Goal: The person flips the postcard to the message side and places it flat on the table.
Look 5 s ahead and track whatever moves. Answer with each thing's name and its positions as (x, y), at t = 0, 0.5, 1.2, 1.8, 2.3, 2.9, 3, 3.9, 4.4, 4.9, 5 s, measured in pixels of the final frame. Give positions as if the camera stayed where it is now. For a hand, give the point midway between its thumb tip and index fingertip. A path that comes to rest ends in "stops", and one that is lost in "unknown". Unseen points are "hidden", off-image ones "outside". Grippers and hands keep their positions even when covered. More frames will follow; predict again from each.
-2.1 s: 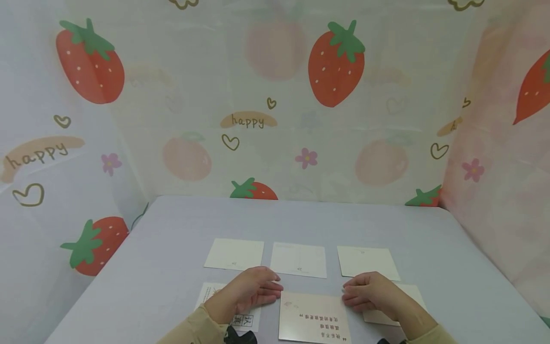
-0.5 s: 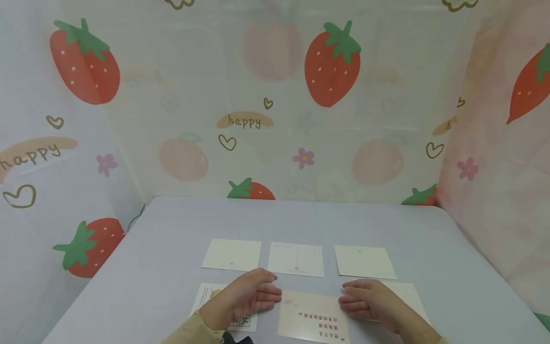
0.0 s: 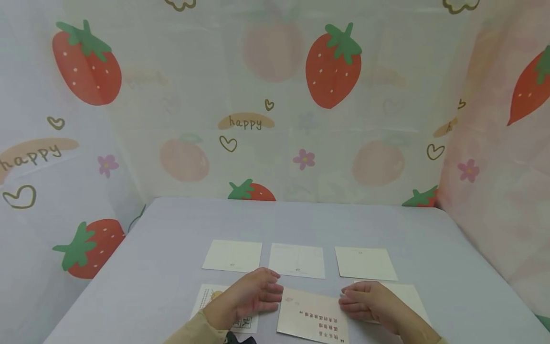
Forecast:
cream postcard with red Chinese text: (312, 315) (315, 317) (316, 315) (310, 293) (310, 291) (308, 285) (309, 282) (306, 273) stops
left hand: (275, 271) (284, 280) (287, 284) (279, 269) (278, 264) (275, 264) (275, 265) (273, 264) stops
right hand: (335, 285) (333, 285) (336, 282) (331, 278) (332, 277) (333, 272) (333, 271) (330, 265) stops

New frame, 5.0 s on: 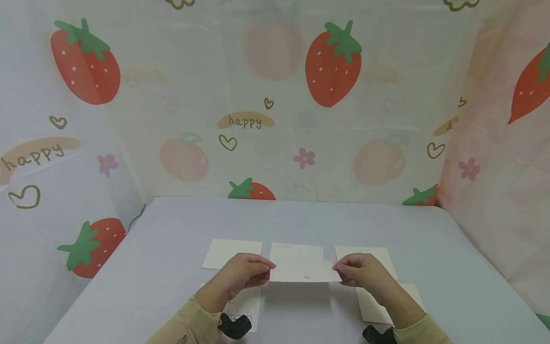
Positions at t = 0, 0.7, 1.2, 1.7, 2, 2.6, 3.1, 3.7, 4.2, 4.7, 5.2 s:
cream postcard with red Chinese text: (304, 272) (305, 273) (305, 274) (304, 281) (305, 287) (309, 294) (311, 298) stops
left hand: (269, 261) (272, 263) (271, 260) (270, 269) (271, 275) (274, 282) (276, 280) (277, 281) (277, 280) (276, 280) (269, 275)
right hand: (328, 262) (328, 266) (329, 264) (327, 271) (328, 276) (330, 280) (331, 285) (331, 286) (333, 286) (334, 284) (324, 274)

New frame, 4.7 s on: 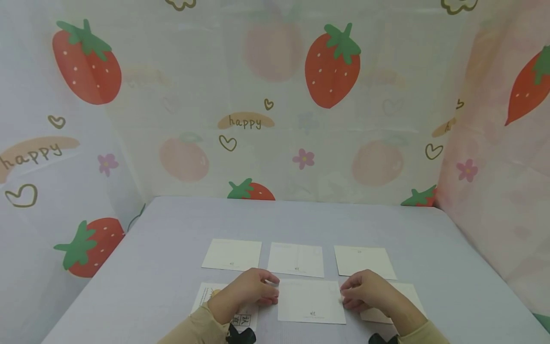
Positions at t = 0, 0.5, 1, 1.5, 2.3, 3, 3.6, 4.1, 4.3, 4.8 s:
left hand: (276, 281) (268, 275) (253, 272) (237, 272) (208, 269) (200, 272) (203, 274) stops
right hand: (334, 284) (324, 274) (306, 269) (290, 269) (267, 277) (262, 285) stops

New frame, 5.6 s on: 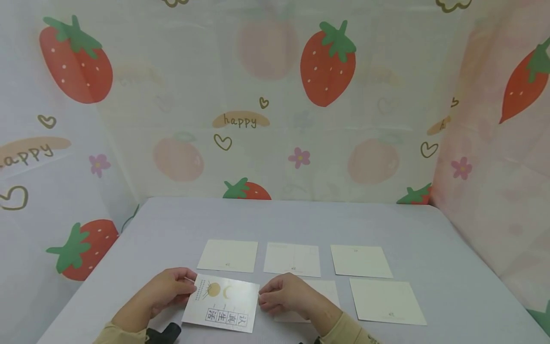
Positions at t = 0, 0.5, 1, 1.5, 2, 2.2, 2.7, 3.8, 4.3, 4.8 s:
white postcard with gold moon drawing: (222, 302) (227, 290) (233, 287) (237, 281) (238, 279) (238, 276) (235, 277) (233, 281) (230, 285) (229, 291)
left hand: (200, 276) (204, 267) (208, 266) (210, 266) (210, 267) (210, 267) (210, 268) (206, 272) (204, 277) (201, 283)
right hand: (258, 289) (261, 287) (263, 286) (266, 278) (267, 274) (267, 273) (267, 272) (266, 272) (262, 271) (260, 283)

